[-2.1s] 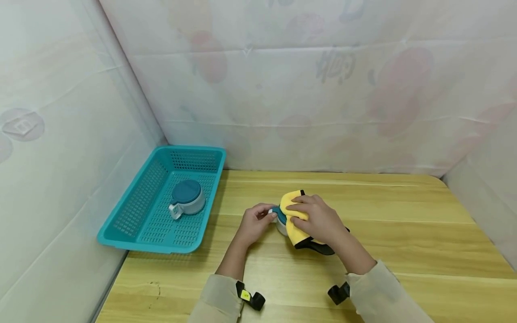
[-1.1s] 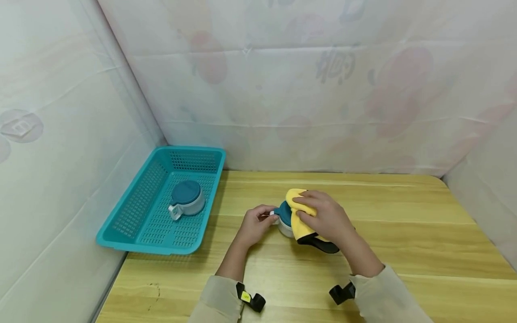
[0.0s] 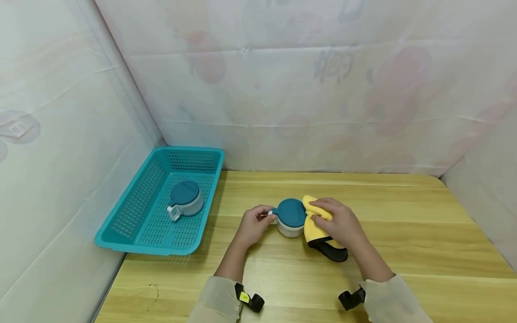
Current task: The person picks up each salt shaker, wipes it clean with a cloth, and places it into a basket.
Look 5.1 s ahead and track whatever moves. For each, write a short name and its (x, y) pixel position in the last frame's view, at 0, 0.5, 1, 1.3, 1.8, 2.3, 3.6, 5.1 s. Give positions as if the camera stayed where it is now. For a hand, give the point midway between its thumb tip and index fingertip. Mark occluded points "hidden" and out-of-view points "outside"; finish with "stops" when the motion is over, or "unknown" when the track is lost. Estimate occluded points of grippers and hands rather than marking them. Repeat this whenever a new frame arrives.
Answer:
yellow cloth with black trim: (318, 227) (311, 221) (306, 220) (307, 223) (321, 228) (307, 218) (307, 218) (315, 227)
right hand: (319, 211) (310, 205) (304, 215) (307, 221) (321, 216) (307, 208) (301, 205) (320, 210)

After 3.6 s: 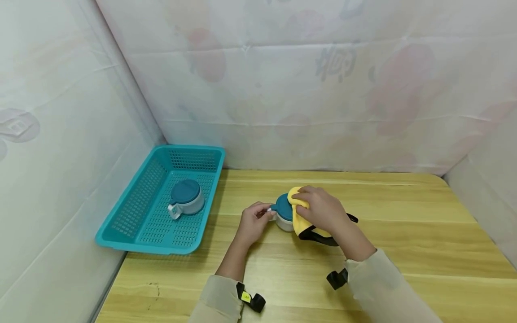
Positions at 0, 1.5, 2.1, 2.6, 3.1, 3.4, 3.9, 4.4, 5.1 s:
yellow cloth with black trim: (308, 217) (316, 226) (309, 227) (312, 227) (304, 229) (302, 233) (304, 238) (303, 238) (300, 240)
right hand: (302, 204) (321, 210) (316, 214) (323, 210) (319, 207) (317, 212) (315, 215) (314, 214) (310, 217)

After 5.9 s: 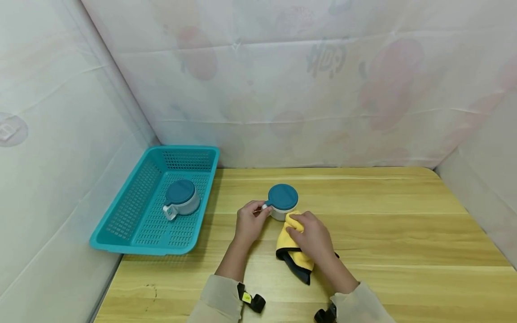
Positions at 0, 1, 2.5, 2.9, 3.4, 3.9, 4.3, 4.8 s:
yellow cloth with black trim: (296, 245) (286, 247) (297, 230) (294, 230) (295, 231) (297, 233) (290, 241) (299, 233)
right hand: (296, 224) (287, 225) (303, 210) (304, 212) (305, 212) (307, 215) (302, 219) (308, 212)

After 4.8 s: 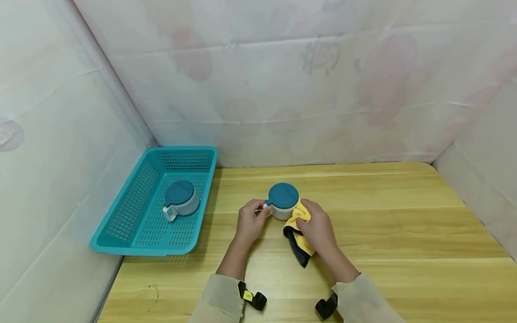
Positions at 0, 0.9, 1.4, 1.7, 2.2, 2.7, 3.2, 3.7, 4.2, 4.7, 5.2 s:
salt shaker with teal lid: (283, 200) (286, 204) (284, 204) (284, 203) (285, 202) (285, 204) (288, 207) stops
yellow cloth with black trim: (299, 231) (306, 231) (302, 242) (300, 247) (299, 246) (304, 240) (311, 234) (317, 221) (313, 225) (313, 229) (313, 229)
right hand: (308, 210) (311, 210) (307, 219) (305, 224) (304, 223) (310, 217) (316, 212) (318, 200) (315, 204) (312, 207) (311, 208)

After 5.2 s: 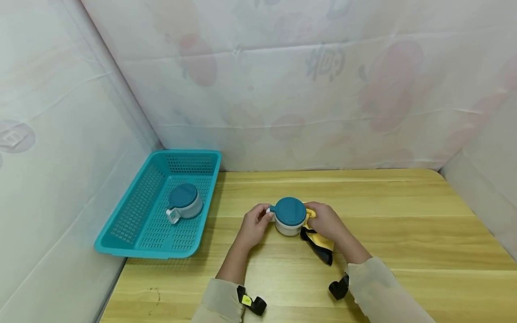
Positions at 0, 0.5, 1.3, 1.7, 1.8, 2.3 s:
yellow cloth with black trim: (317, 235) (319, 231) (317, 221) (319, 224) (319, 223) hidden

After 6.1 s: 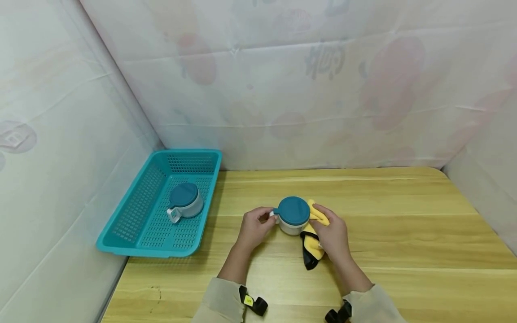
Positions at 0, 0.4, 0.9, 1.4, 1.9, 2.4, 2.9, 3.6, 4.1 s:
yellow cloth with black trim: (315, 233) (311, 244) (308, 253) (298, 256) (292, 260) (342, 255) (378, 242) stops
right hand: (320, 213) (318, 223) (309, 236) (297, 237) (290, 244) (341, 237) (378, 226) stops

